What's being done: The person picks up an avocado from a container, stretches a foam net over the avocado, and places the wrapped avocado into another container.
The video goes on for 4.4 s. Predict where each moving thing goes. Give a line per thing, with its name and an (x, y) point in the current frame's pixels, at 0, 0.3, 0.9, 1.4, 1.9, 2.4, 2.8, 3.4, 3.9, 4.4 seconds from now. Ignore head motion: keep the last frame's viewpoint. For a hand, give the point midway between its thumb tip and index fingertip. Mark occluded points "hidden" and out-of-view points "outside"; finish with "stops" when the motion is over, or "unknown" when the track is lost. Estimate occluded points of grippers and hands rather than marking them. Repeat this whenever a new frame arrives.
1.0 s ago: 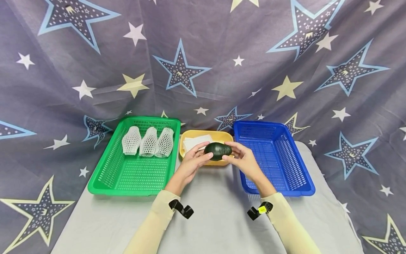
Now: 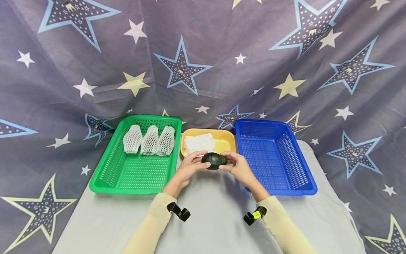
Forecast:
dark green avocado: (214, 161) (214, 164) (214, 170) (212, 173) stops
left hand: (203, 157) (204, 160) (204, 168) (203, 171) stops
right hand: (215, 160) (215, 163) (213, 170) (212, 173) stops

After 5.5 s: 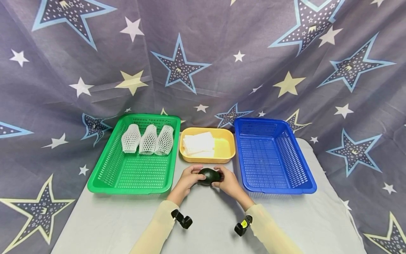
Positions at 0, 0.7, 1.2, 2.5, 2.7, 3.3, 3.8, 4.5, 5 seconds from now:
white foam net sleeve: (199, 143) (199, 143) (199, 143) (199, 143) (198, 143) (198, 143) (201, 135) (208, 149) (206, 153)
left hand: (199, 171) (200, 171) (200, 172) (199, 172) (198, 171) (199, 172) (198, 171) (193, 153) (191, 154)
right hand: (208, 176) (207, 174) (207, 167) (209, 139) (207, 140) (205, 142) (211, 136) (218, 151) (216, 155)

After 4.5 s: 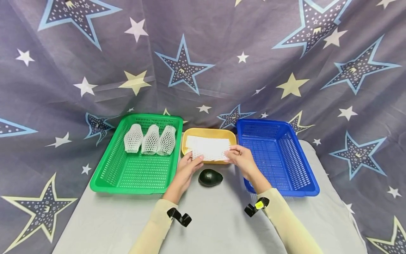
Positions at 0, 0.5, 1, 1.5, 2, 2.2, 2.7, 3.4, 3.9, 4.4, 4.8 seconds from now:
white foam net sleeve: (211, 150) (208, 154) (208, 156) (199, 157) (202, 163) (213, 164) (214, 165) (211, 165) (209, 166) (202, 169) (200, 173)
left hand: (195, 153) (193, 154) (192, 153) (199, 157) (202, 162) (203, 161) (203, 162) (201, 161) (194, 159) (190, 166) (190, 172)
right hand: (220, 152) (218, 156) (216, 154) (209, 157) (207, 158) (207, 159) (208, 160) (208, 161) (210, 160) (207, 161) (206, 163)

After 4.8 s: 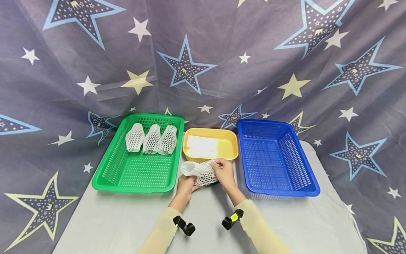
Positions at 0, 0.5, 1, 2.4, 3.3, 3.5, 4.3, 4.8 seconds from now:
dark green avocado: (210, 178) (210, 178) (213, 178) (215, 177) (217, 179) (218, 179) (217, 178) (218, 175)
white foam net sleeve: (201, 173) (206, 173) (210, 173) (215, 173) stops
left hand: (191, 171) (193, 174) (196, 173) (199, 169) stops
right hand: (207, 163) (212, 164) (216, 167) (218, 171) (222, 177) (222, 176) (221, 175) (218, 174)

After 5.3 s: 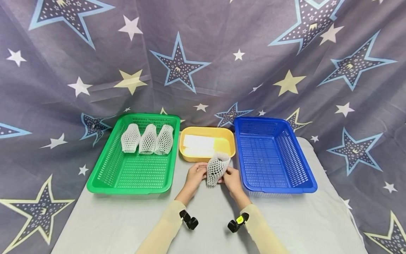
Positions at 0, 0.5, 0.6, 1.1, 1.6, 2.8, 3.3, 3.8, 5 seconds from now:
dark green avocado: (216, 170) (207, 162) (206, 161) (206, 162) (206, 162) (175, 144) (157, 141) (142, 148) (134, 162)
white foam net sleeve: (216, 169) (207, 161) (206, 160) (206, 162) (206, 162) (175, 143) (157, 139) (142, 147) (135, 162)
left hand: (203, 165) (202, 161) (201, 160) (197, 160) (199, 161) (169, 145) (151, 140) (136, 147) (129, 159)
right hand: (214, 171) (210, 167) (210, 167) (208, 163) (207, 164) (178, 162) (166, 164) stops

